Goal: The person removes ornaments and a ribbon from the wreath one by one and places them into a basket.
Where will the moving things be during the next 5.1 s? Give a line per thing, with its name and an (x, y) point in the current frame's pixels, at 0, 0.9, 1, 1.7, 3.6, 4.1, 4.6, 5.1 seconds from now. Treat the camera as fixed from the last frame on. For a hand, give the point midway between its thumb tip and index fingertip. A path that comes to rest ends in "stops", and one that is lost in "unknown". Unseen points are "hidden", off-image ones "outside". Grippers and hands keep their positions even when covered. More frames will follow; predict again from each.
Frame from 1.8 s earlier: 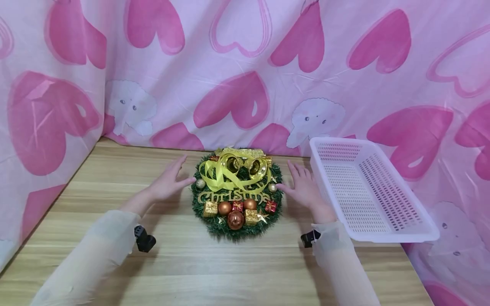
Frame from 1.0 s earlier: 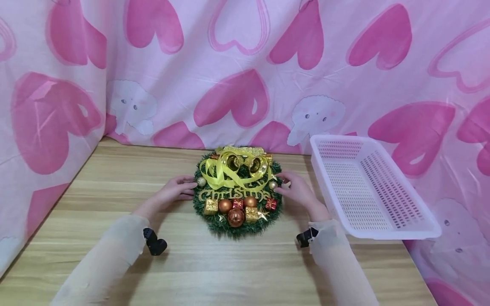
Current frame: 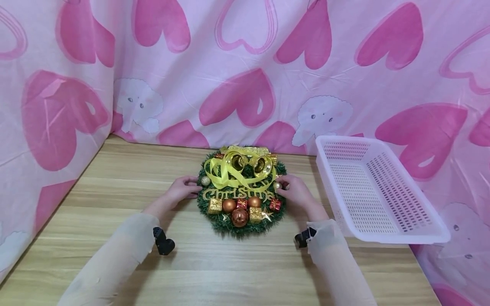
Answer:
small gold ball ornament: (278, 185) (280, 177) (280, 176) (292, 157) hidden hidden hidden hidden
right hand: (277, 187) (279, 178) (279, 177) (291, 155) unknown

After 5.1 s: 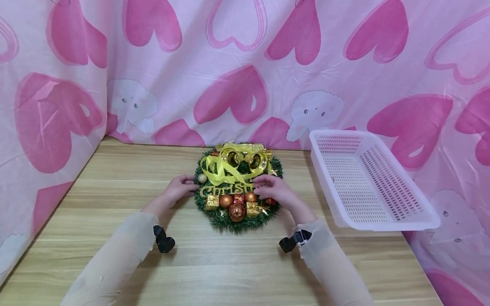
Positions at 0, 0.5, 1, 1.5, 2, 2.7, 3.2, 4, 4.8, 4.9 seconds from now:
matte orange ball ornament: (250, 197) (250, 197) (249, 197) (250, 195) (254, 189) (270, 170) (293, 152) (345, 145) (354, 168) (334, 178)
right hand: (255, 187) (249, 194) (248, 197) (248, 194) (253, 187) (271, 167) (296, 149) (351, 139) (362, 160) (362, 161)

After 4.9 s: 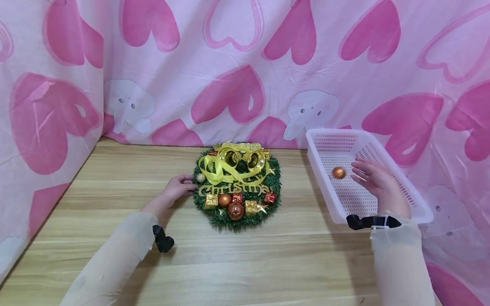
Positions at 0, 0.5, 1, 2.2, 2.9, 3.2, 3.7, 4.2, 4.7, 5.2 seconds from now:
large shiny copper ball ornament: (236, 210) (236, 210) (236, 210) (236, 210) (236, 213) (236, 210) (239, 205) (246, 198) (256, 190) (273, 177)
right hand: (358, 159) (351, 153) (315, 152) (241, 204) (234, 216) (235, 213) (238, 206) (245, 199) (254, 191) (271, 177)

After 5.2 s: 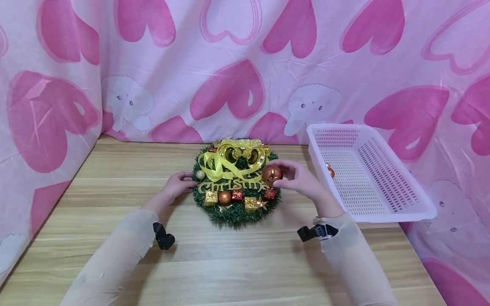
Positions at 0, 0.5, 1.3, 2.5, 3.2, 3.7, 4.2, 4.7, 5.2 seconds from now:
large shiny copper ball ornament: (272, 174) (299, 158) (344, 153) (354, 166) (360, 189) stops
right hand: (270, 174) (298, 158) (345, 152) (356, 164) (340, 159) (284, 166) (236, 185) (224, 194) (223, 198)

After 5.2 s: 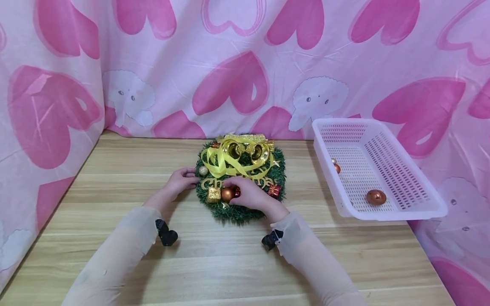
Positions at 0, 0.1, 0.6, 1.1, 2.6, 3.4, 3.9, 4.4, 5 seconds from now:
matte orange ball ornament: (227, 194) (227, 194) (229, 189) (231, 186) (272, 165) (330, 144) (360, 151) (364, 162) (343, 179)
right hand: (226, 195) (226, 195) (228, 192) (230, 187) (272, 165) (330, 143) (361, 148) (367, 161) (362, 158)

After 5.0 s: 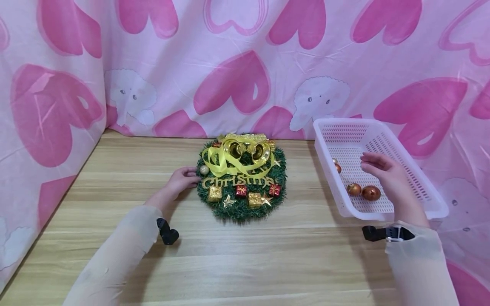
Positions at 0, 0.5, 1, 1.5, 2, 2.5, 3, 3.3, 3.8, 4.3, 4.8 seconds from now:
small gold ball ornament: (204, 170) (204, 170) (204, 170) (204, 170) (204, 170) (204, 170) (204, 171) (204, 172) (206, 169) (207, 165) (211, 161)
right hand: (364, 159) (314, 150) (256, 158) (222, 160) (209, 164) (204, 169) (203, 170) (203, 173) (204, 169) (205, 165) (208, 162)

